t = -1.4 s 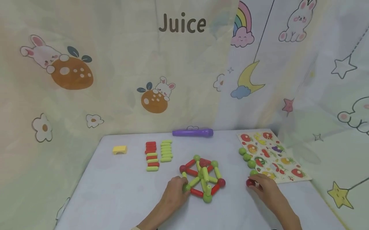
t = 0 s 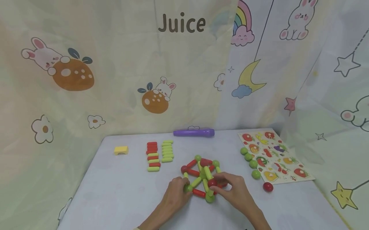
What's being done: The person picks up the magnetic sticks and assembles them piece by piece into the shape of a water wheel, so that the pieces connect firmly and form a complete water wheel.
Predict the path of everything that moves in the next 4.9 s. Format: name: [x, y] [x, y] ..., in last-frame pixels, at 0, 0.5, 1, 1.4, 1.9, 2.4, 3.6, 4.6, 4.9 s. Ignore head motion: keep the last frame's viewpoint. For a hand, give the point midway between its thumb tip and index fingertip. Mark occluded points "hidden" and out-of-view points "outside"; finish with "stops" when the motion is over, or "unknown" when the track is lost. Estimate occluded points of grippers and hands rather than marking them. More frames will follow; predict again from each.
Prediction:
lime green magnetic stick: [167, 160] [167, 160] [168, 161] [169, 163] [176, 164] [194, 169] stops
lime green magnetic stick: [168, 157] [168, 157] [168, 157] [168, 157] [168, 157] [168, 157] hidden [171, 163] [182, 172]
left hand: [192, 191] [192, 191] [167, 161] [170, 165] [179, 166] [197, 172] [179, 161] [173, 164] [184, 172]
right hand: [212, 185] [212, 184] [220, 168] [214, 167] [213, 165] [212, 165] [211, 167] stops

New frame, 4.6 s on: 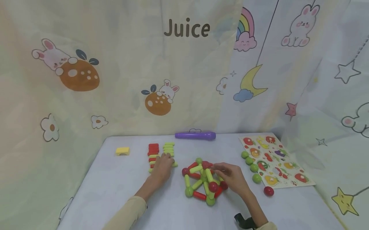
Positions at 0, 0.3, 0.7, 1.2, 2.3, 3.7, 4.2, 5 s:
red magnetic ball: [213, 187] [213, 187] [213, 187] [213, 187] [216, 186] hidden [225, 178] [225, 178]
red magnetic ball: [269, 191] [269, 191] [269, 191] [269, 191] [269, 191] [224, 178] [197, 184] [197, 182]
lime green magnetic stick: [172, 165] [183, 173] [189, 183] [190, 185] [190, 185] [198, 189] hidden hidden
left hand: [175, 165] [185, 174] [191, 185] [193, 188] [195, 179] [198, 188] [201, 187] [205, 186]
right hand: [215, 170] [215, 170] [216, 171] [219, 171] [240, 173] [225, 178] [196, 187] [196, 185]

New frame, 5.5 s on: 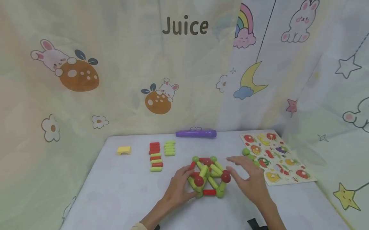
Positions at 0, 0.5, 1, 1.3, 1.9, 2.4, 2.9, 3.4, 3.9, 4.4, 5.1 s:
red magnetic ball: [226, 178] [225, 178] [223, 179] [224, 180] [224, 180] [225, 179] [229, 174] [229, 172] [231, 169] [231, 165] [230, 163]
red magnetic ball: [199, 181] [199, 181] [198, 181] [198, 181] [199, 181] [201, 183] [210, 185] [211, 185] [215, 183] [218, 182] [221, 181]
lime green magnetic stick: [204, 171] [203, 171] [203, 171] [204, 171] [203, 171] [204, 172] [209, 174] [209, 174] [211, 172] [213, 171] [214, 170]
lime green magnetic stick: [199, 189] [199, 189] [199, 189] [199, 189] [199, 189] [201, 190] [209, 192] [210, 192] [214, 191] [216, 188] [219, 188]
lime green magnetic stick: [170, 154] [170, 154] [170, 154] [170, 154] [171, 154] [174, 157] [189, 164] [199, 166] stops
left hand: [199, 184] [199, 186] [198, 187] [189, 180] [169, 156] [172, 160] [189, 166] [198, 169] [194, 173] [195, 180] [171, 152]
right hand: [226, 167] [227, 181] [225, 183] [228, 183] [222, 195] [224, 193] [227, 187] [228, 186] [230, 183] [231, 179] [232, 176]

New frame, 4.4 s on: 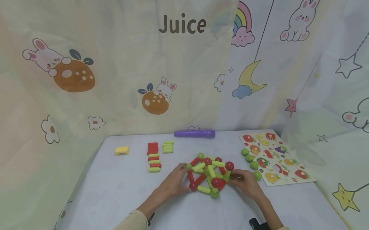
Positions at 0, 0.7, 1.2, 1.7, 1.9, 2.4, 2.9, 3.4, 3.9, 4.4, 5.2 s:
red magnetic ball: [229, 166] [229, 164] [229, 164] [228, 162] [227, 160] [226, 158] [224, 157] [224, 156] [221, 152] stops
red magnetic ball: [216, 183] [219, 182] [219, 182] [219, 180] [219, 179] [219, 177] [218, 176] [219, 175] [223, 172] stops
lime green magnetic stick: [215, 190] [218, 189] [217, 189] [217, 187] [218, 186] [217, 184] [217, 183] [218, 182] [221, 179] hidden hidden
lime green magnetic stick: [168, 151] [170, 151] [170, 152] [186, 171] [192, 178] [195, 181] [195, 181] [196, 182] [202, 184] [202, 184] hidden
green magnetic ball: [257, 175] [257, 175] [257, 175] [257, 175] [257, 175] [257, 175] [257, 175] [256, 175] [256, 175] [210, 181] [202, 179]
left hand: [193, 181] [169, 152] [170, 153] [187, 174] [194, 181] [198, 183] [190, 175] [194, 181] [198, 185] [200, 185] [205, 185]
right hand: [230, 180] [230, 177] [230, 177] [228, 175] [227, 174] [226, 172] [235, 169] [257, 177] [257, 176] [212, 183] [205, 182]

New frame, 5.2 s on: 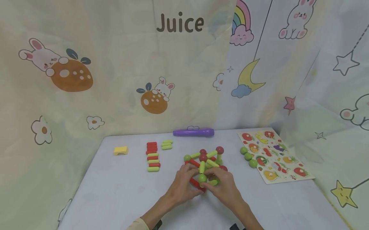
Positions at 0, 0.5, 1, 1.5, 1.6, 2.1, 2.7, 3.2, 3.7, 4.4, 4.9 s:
lime green magnetic stick: [167, 148] [167, 148] [167, 148] [169, 148] [169, 148] [180, 155] [196, 163] stops
lime green magnetic stick: [153, 169] [153, 169] [153, 169] [153, 169] [153, 169] [153, 169] [153, 169] [153, 169] [154, 170] [174, 178] [187, 176]
left hand: [205, 183] [198, 181] [184, 172] [165, 151] [166, 152] [180, 156] [196, 166] [193, 166] [154, 173] [176, 179] [189, 177]
right hand: [205, 181] [210, 179] [223, 178] stops

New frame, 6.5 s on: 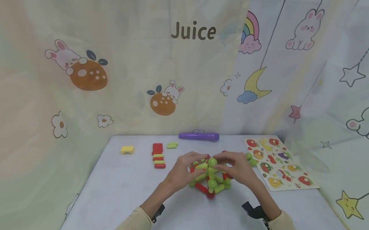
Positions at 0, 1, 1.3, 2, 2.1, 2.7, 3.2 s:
green magnetic ball: [212, 163] [213, 166] [212, 165] [198, 165] [195, 166] [192, 170] [192, 171]
left hand: [208, 165] [205, 168] [201, 170] [195, 183] stops
right hand: [216, 164] [216, 167] [214, 166] [200, 167] [197, 168] [192, 173] [209, 162]

